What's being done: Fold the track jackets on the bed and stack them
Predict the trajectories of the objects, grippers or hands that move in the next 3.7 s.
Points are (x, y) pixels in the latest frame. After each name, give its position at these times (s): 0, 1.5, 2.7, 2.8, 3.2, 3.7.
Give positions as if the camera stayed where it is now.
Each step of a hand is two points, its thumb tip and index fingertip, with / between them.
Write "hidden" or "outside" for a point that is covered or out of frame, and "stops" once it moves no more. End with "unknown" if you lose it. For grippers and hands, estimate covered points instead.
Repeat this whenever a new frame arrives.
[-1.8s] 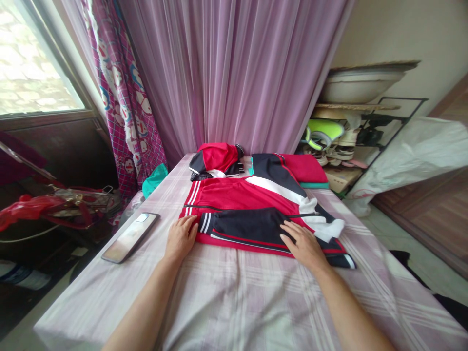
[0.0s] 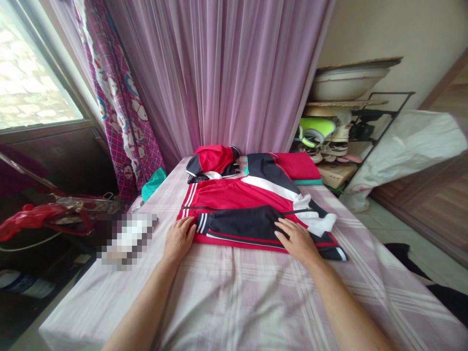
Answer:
left hand: (194, 225)/(196, 218) (194, 225)/(196, 218) (194, 227)/(197, 219) (195, 228)/(197, 218) (200, 240)/(201, 225) (197, 235)/(201, 227)
right hand: (277, 231)/(273, 224) (278, 231)/(274, 224) (278, 231)/(275, 224) (279, 232)/(275, 224) (284, 236)/(277, 228) (300, 246)/(290, 240)

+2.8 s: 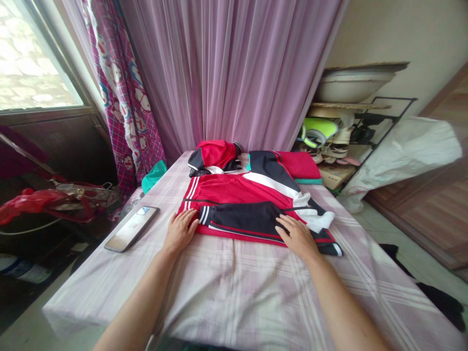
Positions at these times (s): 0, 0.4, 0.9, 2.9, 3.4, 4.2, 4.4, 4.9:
red, navy and white track jacket: (256, 203) (256, 203) (256, 203) (256, 206) (251, 206) (249, 213) (250, 217) (248, 212)
left hand: (196, 220)/(198, 211) (200, 232)/(201, 218) (198, 226)/(202, 219) (187, 222)/(184, 209) (215, 220)/(213, 208) (198, 181)/(198, 178) stops
right hand: (278, 227)/(274, 220) (282, 231)/(276, 223) (297, 241)/(288, 235) (336, 226)/(329, 223) (275, 224)/(272, 214) (277, 157)/(283, 152) (270, 159)/(273, 157) (272, 156)/(275, 156)

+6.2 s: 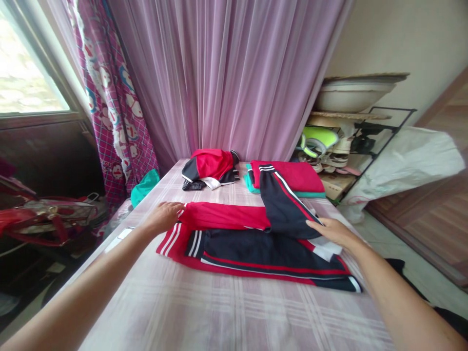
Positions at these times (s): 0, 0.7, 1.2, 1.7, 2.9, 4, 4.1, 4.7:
left hand: (178, 214)/(187, 212) (257, 223)/(272, 220) (241, 203)/(241, 206) unknown
right hand: (305, 222)/(306, 229) (280, 241)/(268, 243) (291, 243)/(281, 240) (298, 240)/(289, 235) (293, 206)/(294, 207) (295, 209)/(294, 208) (296, 209)/(294, 204) (243, 216)/(245, 207)

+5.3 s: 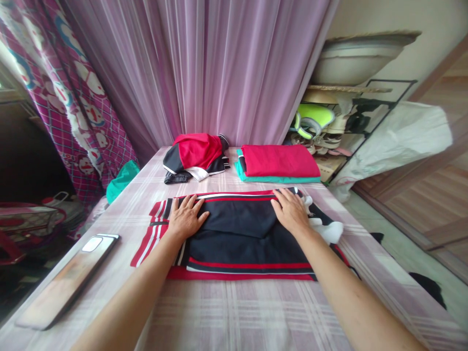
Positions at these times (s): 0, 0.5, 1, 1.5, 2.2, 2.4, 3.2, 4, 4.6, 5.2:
left hand: (208, 212)/(204, 199) (219, 215)/(218, 204) (257, 234)/(261, 237) (251, 234)/(252, 224) (207, 222)/(203, 211) (203, 221)/(201, 211) (154, 228)/(152, 216) (155, 230)/(155, 218) stops
right hand: (273, 201)/(272, 193) (279, 204)/(278, 197) (279, 204)/(281, 194) (279, 202)/(280, 192) (250, 221)/(248, 208) (248, 228)/(246, 216) (254, 226)/(249, 220) stops

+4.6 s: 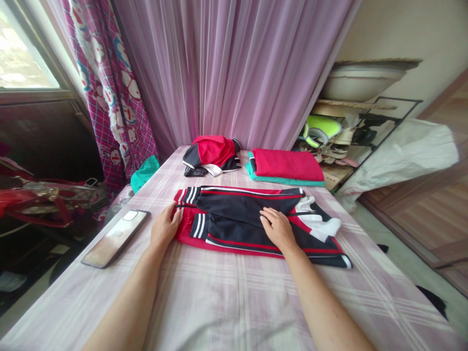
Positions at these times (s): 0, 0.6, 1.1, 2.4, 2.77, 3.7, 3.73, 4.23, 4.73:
red, navy and white track jacket: (252, 222) (253, 222) (253, 223) (252, 223) (253, 223) (247, 222) (247, 221) (269, 223) (275, 225)
left hand: (178, 210)/(177, 203) (178, 210)/(178, 203) (178, 210)/(175, 208) (178, 218)/(171, 221) (174, 219)/(172, 224) unknown
right hand: (262, 217)/(258, 213) (262, 217)/(257, 213) (262, 217)/(258, 213) (261, 216)/(257, 212) (216, 192)/(211, 191) (206, 187)/(199, 184) (208, 186)/(201, 183) (252, 187)/(246, 186) (264, 188)/(260, 190)

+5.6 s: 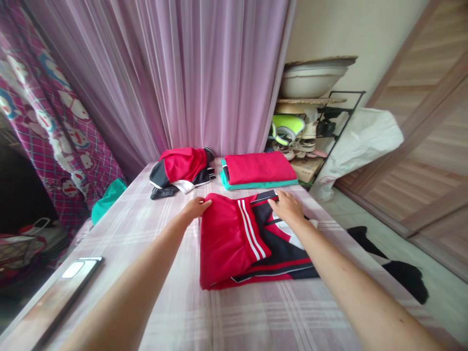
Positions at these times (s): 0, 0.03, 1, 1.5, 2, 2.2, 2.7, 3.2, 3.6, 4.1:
red, navy and white track jacket: (252, 240) (252, 240) (202, 232) (206, 238) (206, 238) (204, 239) (204, 238) (204, 236) (206, 235) (202, 230)
left hand: (212, 201)/(207, 201) (214, 201)/(208, 202) (154, 248)/(157, 246) (157, 263)/(160, 267) (163, 243)/(164, 250) (159, 245)/(160, 256) (171, 231)/(171, 237) (163, 235)/(162, 227) (178, 286)/(184, 244) (159, 275)/(166, 263)
right hand: (269, 200)/(274, 193) (272, 199)/(278, 192) (219, 190)/(221, 183) (235, 238)/(240, 222) (242, 235)/(243, 236) (245, 234)/(244, 242) (236, 227)/(239, 238) (247, 230)/(246, 224) (242, 272)/(230, 241) (244, 256)/(235, 241)

